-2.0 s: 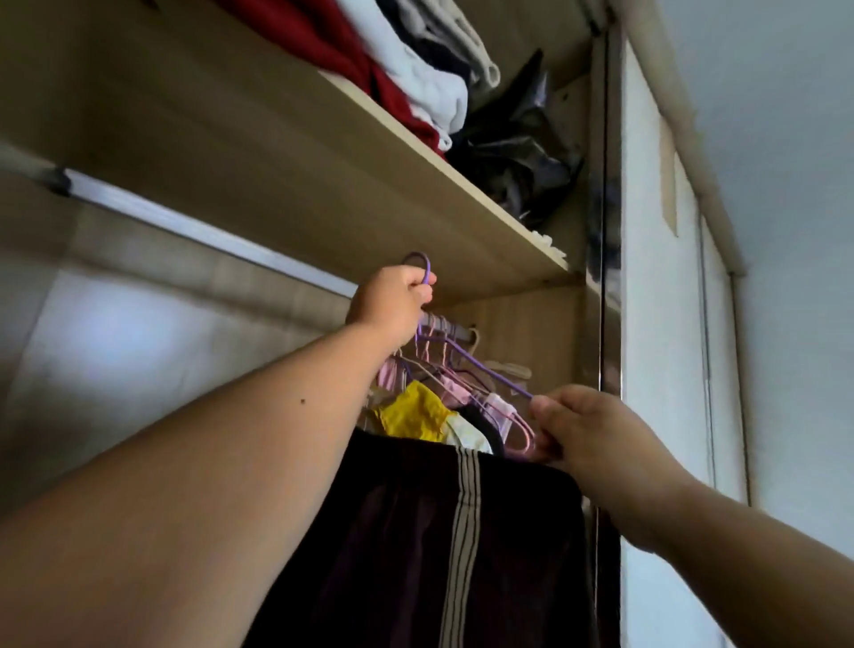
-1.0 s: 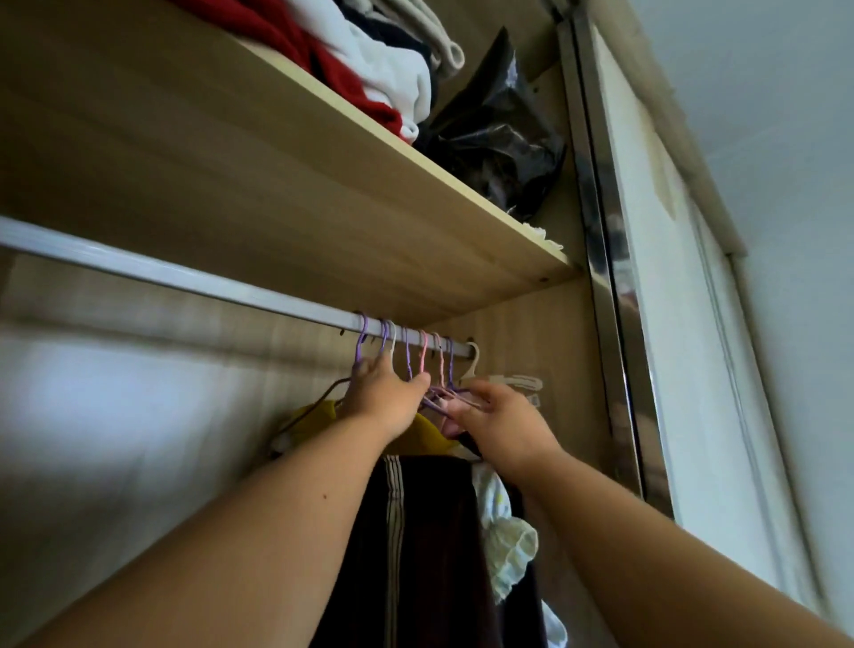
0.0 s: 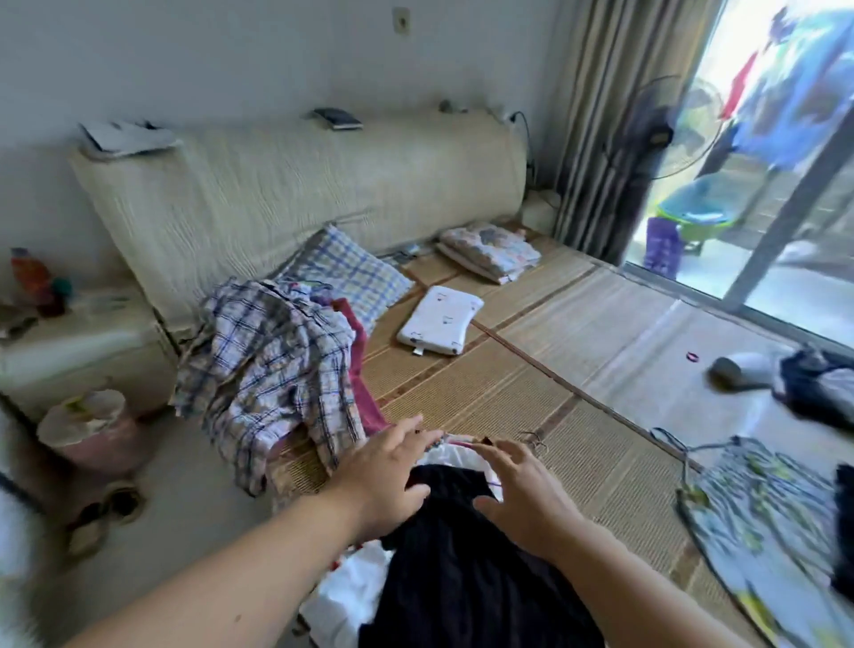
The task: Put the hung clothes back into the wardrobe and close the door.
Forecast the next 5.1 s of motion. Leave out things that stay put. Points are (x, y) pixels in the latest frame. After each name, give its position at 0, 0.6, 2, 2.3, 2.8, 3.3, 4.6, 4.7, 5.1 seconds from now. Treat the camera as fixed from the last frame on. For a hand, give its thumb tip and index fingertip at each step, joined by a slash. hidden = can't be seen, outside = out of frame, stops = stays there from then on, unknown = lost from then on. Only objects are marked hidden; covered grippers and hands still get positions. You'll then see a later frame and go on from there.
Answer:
bunch of tops on hangers with black shirt in front: (460, 581) (460, 581) (501, 491) (523, 430) (506, 349) (282, 351) hidden hidden hidden
left hand: (430, 480)/(442, 422) (484, 504)/(487, 476) (538, 385)/(528, 362) (541, 291)/(535, 273) (472, 107)/(463, 108) outside unknown
right hand: (471, 496)/(470, 435) (538, 523)/(553, 492) (519, 430)/(530, 429) (546, 360)/(575, 355) (530, 192)/(579, 231) (204, 124)/(246, 191) unknown

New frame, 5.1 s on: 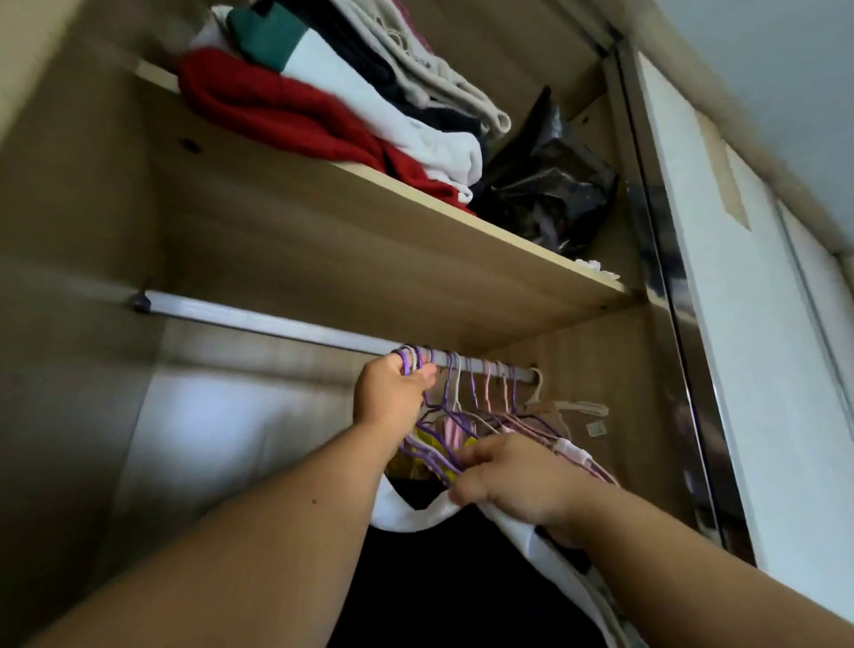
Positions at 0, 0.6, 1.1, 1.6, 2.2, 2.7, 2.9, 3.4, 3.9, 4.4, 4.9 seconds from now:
bunch of tops on hangers with black shirt in front: (460, 581) (374, 485) (359, 506) (358, 523) (408, 607) (408, 607) hidden hidden hidden hidden hidden
left hand: (431, 369)/(428, 373) (402, 337)/(381, 335) (398, 357)/(373, 340) (383, 361)/(363, 330) (524, 437)/(512, 399) unknown
right hand: (451, 499)/(453, 495) (407, 398)/(408, 395) (396, 405)/(404, 403) (428, 421)/(418, 418) (535, 475)/(535, 408) unknown

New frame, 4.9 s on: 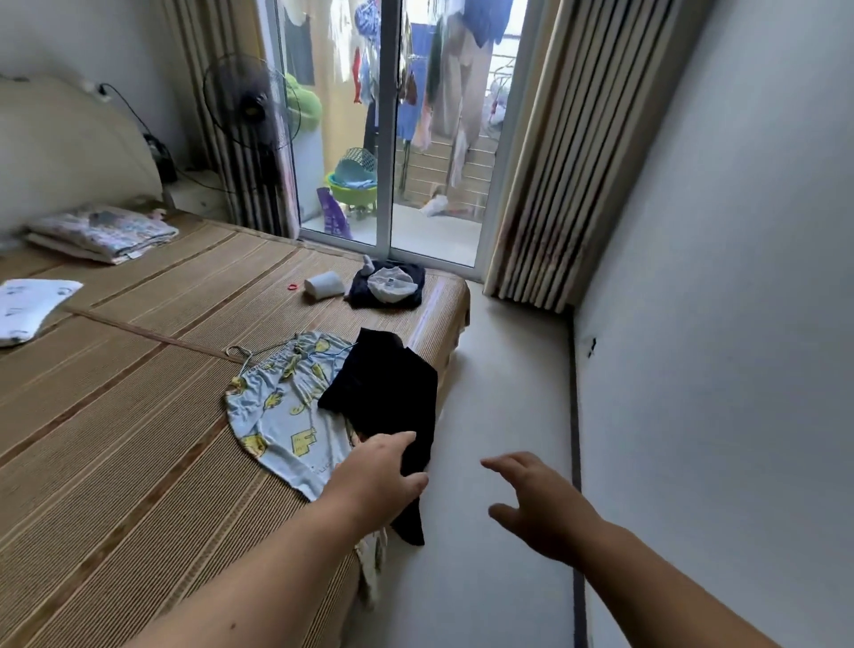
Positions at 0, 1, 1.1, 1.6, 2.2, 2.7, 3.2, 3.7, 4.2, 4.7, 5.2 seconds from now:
light blue cartoon-print pants on turquoise hanger: (294, 421) (294, 421) (294, 421) (294, 421) (303, 406) (309, 365) (348, 317) (380, 319) (344, 371) (342, 390) (345, 377)
blue wire hanger: hidden (338, 359) (338, 359) (338, 359) (339, 368) (345, 337) (354, 272) (361, 254) (346, 310) (344, 332) (345, 355)
black shorts: (390, 397) (390, 397) (390, 397) (390, 397) (390, 397) (367, 372) (395, 331) (417, 357) stops
left hand: (426, 471)/(414, 423) (342, 310)/(325, 305) (346, 307)/(328, 303) (311, 353)/(296, 348) (246, 370)/(241, 377) (277, 325)/(281, 326) (302, 271)/(307, 270) (305, 273)/(312, 270) (266, 329)/(269, 329) (275, 353)/(258, 354) (320, 346)/(324, 343)
right hand: (488, 504)/(480, 453) (376, 299)/(363, 294) (373, 300)/(360, 296) (352, 342)/(342, 343) (348, 349)/(351, 353) (355, 319)/(357, 317) (379, 258)/(380, 255) (383, 226)/(383, 230) (370, 286)/(365, 289) (366, 307)/(362, 310) (363, 326)/(361, 329)

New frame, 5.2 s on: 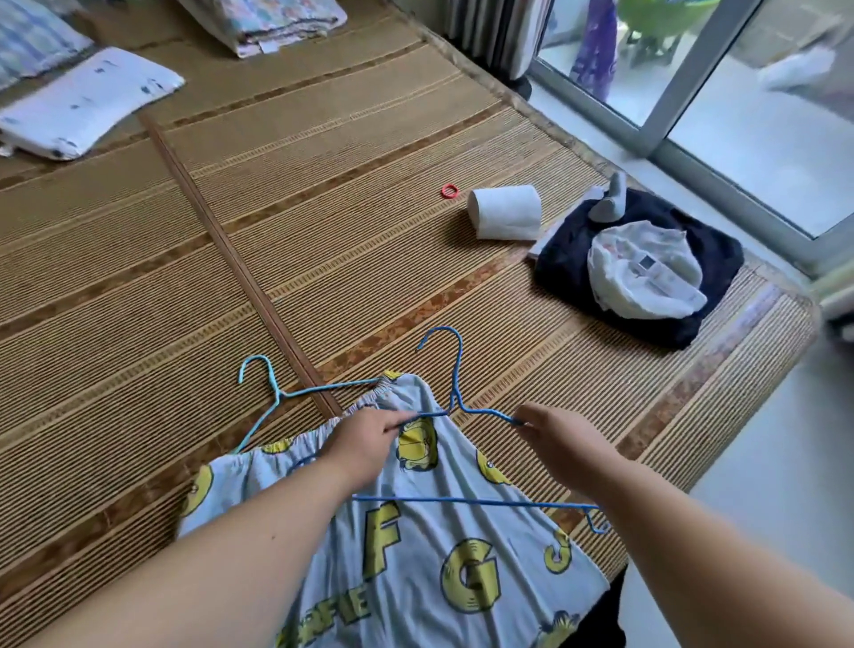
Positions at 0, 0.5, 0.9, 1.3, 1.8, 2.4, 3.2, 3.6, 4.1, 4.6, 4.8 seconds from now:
black shorts: (603, 621) (603, 621) (603, 621) (603, 621) (617, 627) outside hidden hidden hidden outside outside
left hand: (395, 423)/(413, 408) (447, 454)/(442, 402) (636, 568)/(643, 516) outside/(660, 617) (568, 631)/(573, 600) outside/(757, 631) unknown
right hand: (516, 423)/(509, 420) (508, 474)/(524, 410) (668, 595)/(705, 529) outside/(685, 627) (596, 633)/(610, 631) outside unknown

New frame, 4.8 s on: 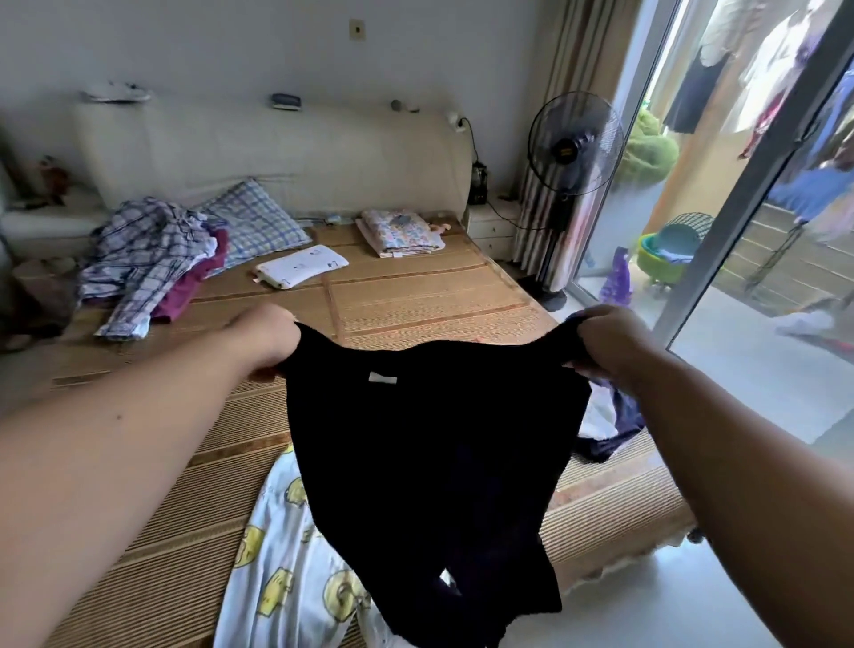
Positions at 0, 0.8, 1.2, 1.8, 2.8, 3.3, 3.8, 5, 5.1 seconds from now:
blue wire hanger: (436, 481) (436, 481) (430, 465) (460, 425) (598, 223) (552, 233) (558, 236) (566, 215) (562, 222)
black shorts: (434, 481) (378, 476) (380, 478) (415, 454) (445, 281) (426, 279) (442, 269) (445, 296) (440, 306)
left hand: (280, 338)/(301, 344) (372, 420)/(372, 416) (380, 435)/(382, 435) (406, 398)/(405, 397) (460, 143)/(441, 146) (438, 180)/(425, 166) (435, 165)/(432, 162) (512, 168)/(536, 169) (514, 167)/(541, 173)
right hand: (581, 334)/(565, 329) (392, 449)/(400, 460) (418, 454)/(429, 457) (460, 413)/(460, 416) (617, 176)/(618, 196) (564, 201)/(559, 214) (578, 201)/(571, 214) (585, 171)/(583, 179) (582, 179)/(583, 176)

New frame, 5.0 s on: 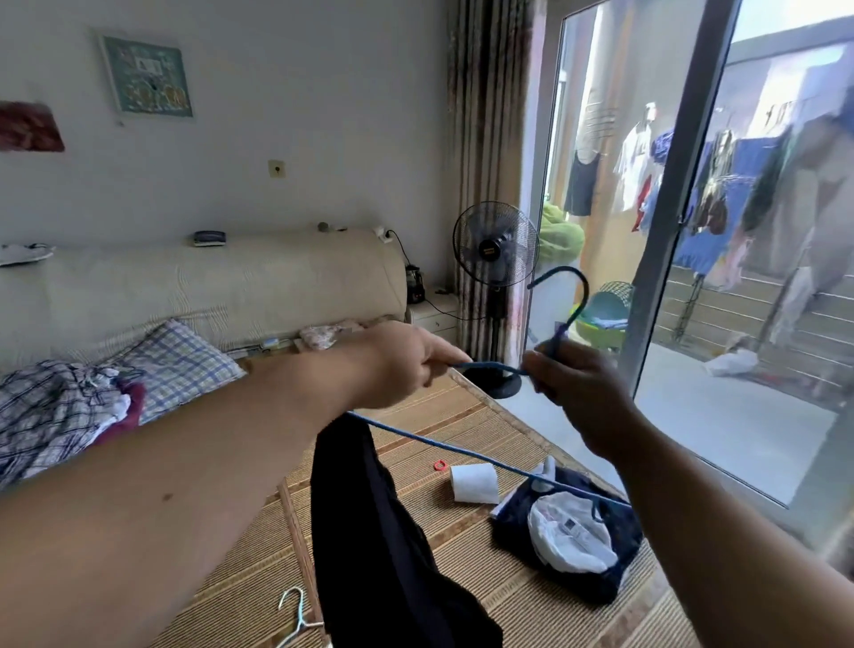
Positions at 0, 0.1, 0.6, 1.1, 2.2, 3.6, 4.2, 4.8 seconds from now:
blue wire hanger: (514, 401) (512, 406) (515, 273) (455, 326) (434, 312) (449, 377) (454, 378) (447, 362)
black shorts: (387, 554) (381, 565) (393, 548) (371, 570) (392, 559) (472, 547) (479, 554) (469, 545)
left hand: (441, 362)/(468, 356) (444, 358)/(474, 358) (436, 241)/(465, 248) (383, 304)/(412, 294) (372, 298)/(396, 292) (367, 377)/(401, 363) (375, 376)/(409, 363) (371, 368)/(399, 353)
right hand: (523, 354)/(524, 369) (522, 360)/(522, 359) (440, 568)/(463, 529) (478, 516)/(476, 494) (458, 555)/(472, 562) (600, 426)/(595, 433) (623, 439)/(606, 415) (610, 409)/(590, 412)

